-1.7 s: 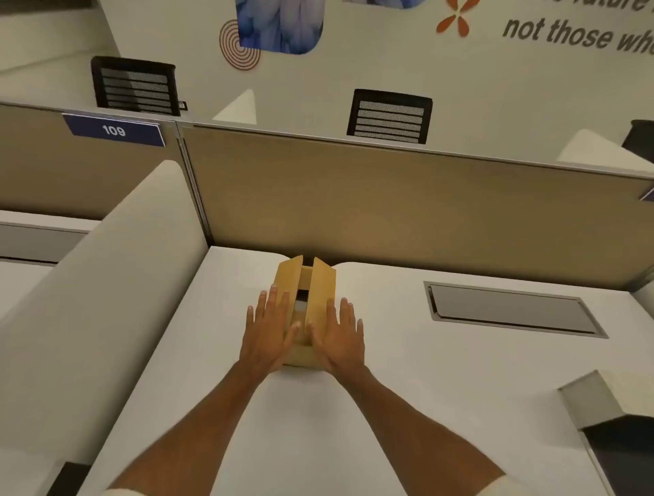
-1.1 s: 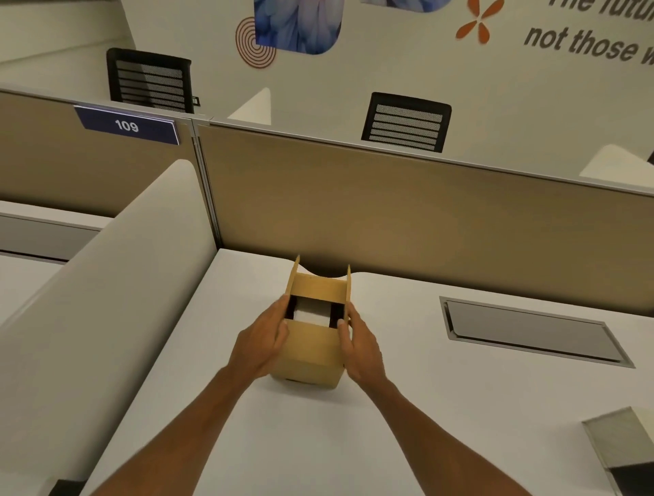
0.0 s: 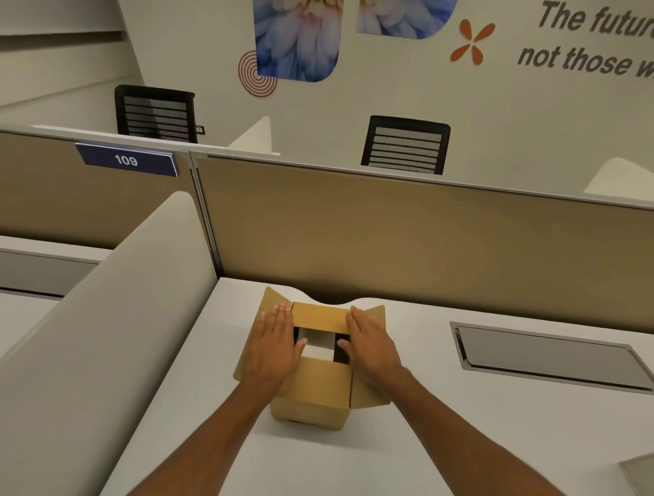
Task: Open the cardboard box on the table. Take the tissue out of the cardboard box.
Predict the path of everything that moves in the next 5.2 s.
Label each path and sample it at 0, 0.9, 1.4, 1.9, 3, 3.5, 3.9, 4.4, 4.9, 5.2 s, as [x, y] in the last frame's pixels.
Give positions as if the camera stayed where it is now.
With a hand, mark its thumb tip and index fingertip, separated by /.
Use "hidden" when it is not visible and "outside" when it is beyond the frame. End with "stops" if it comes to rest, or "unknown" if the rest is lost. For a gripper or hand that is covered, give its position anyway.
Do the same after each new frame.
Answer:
brown cardboard box: [317, 360] [318, 362] [315, 376] stops
stack of white tissues: [318, 346] [318, 346] [318, 346] [318, 346] [318, 346] [308, 356] [309, 356] [307, 357] [305, 353] [308, 348]
left hand: [305, 336]/[286, 305] [308, 397]/[274, 334] [311, 432]/[267, 355] [312, 433]/[268, 356] [314, 433]/[276, 353] stops
right hand: [337, 337]/[347, 308] [343, 293]/[354, 276] [342, 303]/[352, 289] [323, 313]/[348, 292] [327, 318]/[333, 298] [305, 353]/[333, 354] [302, 356]/[322, 359] [294, 358]/[313, 365] [292, 353]/[306, 358] [296, 341]/[309, 340]

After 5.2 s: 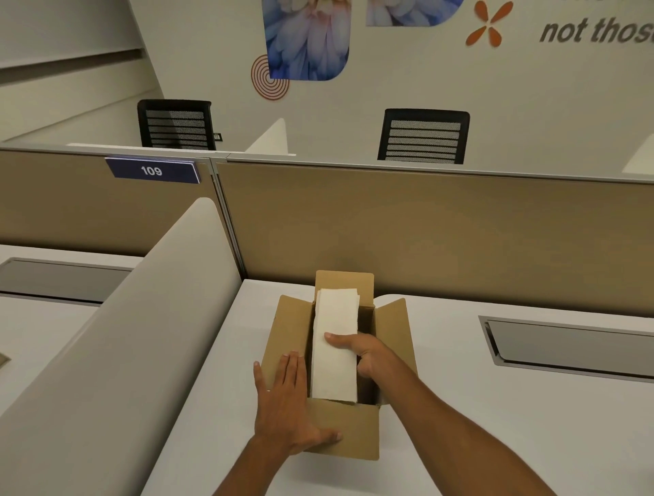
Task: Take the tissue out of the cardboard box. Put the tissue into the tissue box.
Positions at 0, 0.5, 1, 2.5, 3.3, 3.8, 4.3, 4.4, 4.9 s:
brown cardboard box: [340, 368] [330, 351] stops
stack of white tissues: [335, 345] [415, 344] outside outside outside outside outside outside outside
left hand: [346, 426]/[301, 351] [343, 398]/[327, 364] [509, 417]/[513, 435] outside outside outside outside outside outside
right hand: [321, 338]/[334, 337] [396, 326]/[401, 324] [599, 407]/[567, 399] outside outside outside outside outside outside

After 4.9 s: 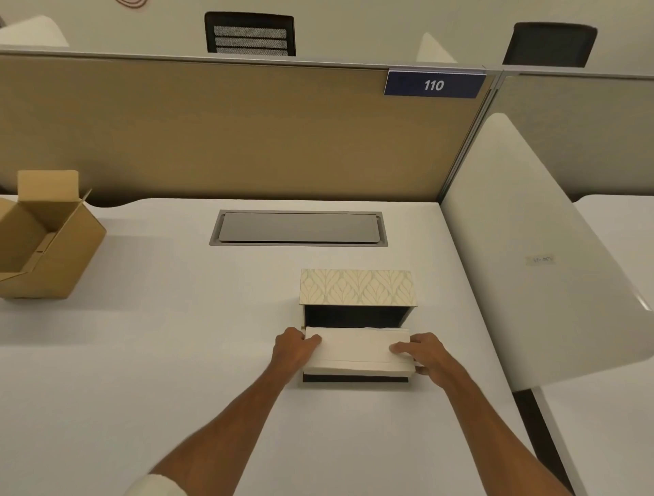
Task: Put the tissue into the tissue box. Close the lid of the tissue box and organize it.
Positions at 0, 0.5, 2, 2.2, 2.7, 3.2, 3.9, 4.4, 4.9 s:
stack of white tissues: [359, 351] [361, 352] [364, 346] [365, 348] [366, 378] [366, 378] [366, 378] [366, 378] hidden
patterned tissue box with hinged lid: [358, 310] [358, 310] [358, 310] [358, 310] [358, 310] [358, 319] [359, 334] [356, 337] [357, 342]
left hand: [318, 335]/[306, 348] [350, 375]/[334, 316] [337, 381]/[339, 317] [355, 366]/[342, 317] [293, 288]/[298, 297] [289, 305]/[301, 320] [310, 308]/[316, 333] [316, 317]/[318, 336] [317, 319]/[323, 337]
right hand: [390, 350]/[401, 349] [376, 369]/[385, 315] [389, 380]/[377, 316] [374, 373]/[381, 314] [411, 295]/[416, 293] [412, 305]/[420, 321] [412, 313]/[422, 346] [398, 316]/[404, 333] [396, 328]/[398, 337]

